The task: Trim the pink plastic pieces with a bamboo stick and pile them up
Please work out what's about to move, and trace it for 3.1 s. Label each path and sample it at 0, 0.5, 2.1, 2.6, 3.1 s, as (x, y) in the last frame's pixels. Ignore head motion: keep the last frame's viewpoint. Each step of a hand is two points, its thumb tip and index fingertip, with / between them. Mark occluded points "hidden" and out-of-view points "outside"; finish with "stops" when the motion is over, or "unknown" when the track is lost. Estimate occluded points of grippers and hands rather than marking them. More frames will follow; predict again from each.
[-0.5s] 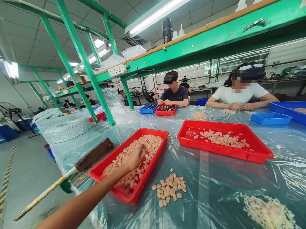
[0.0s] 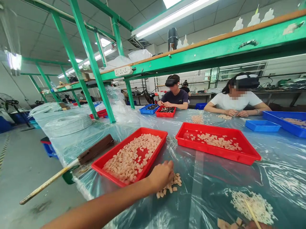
small pink plastic piece: hidden hidden (219, 218) (220, 225) hidden
left hand: (174, 172)/(172, 169) (178, 180)/(179, 169) (215, 222)/(222, 211) outside/(225, 220) (215, 226)/(214, 211)

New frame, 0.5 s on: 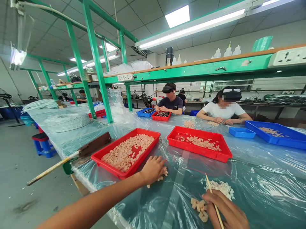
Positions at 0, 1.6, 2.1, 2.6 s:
handful of pink plastic pieces: (163, 172) (156, 167) stops
left hand: (165, 172)/(167, 164) (189, 200)/(195, 192) (189, 205)/(196, 197) (187, 200)/(188, 190)

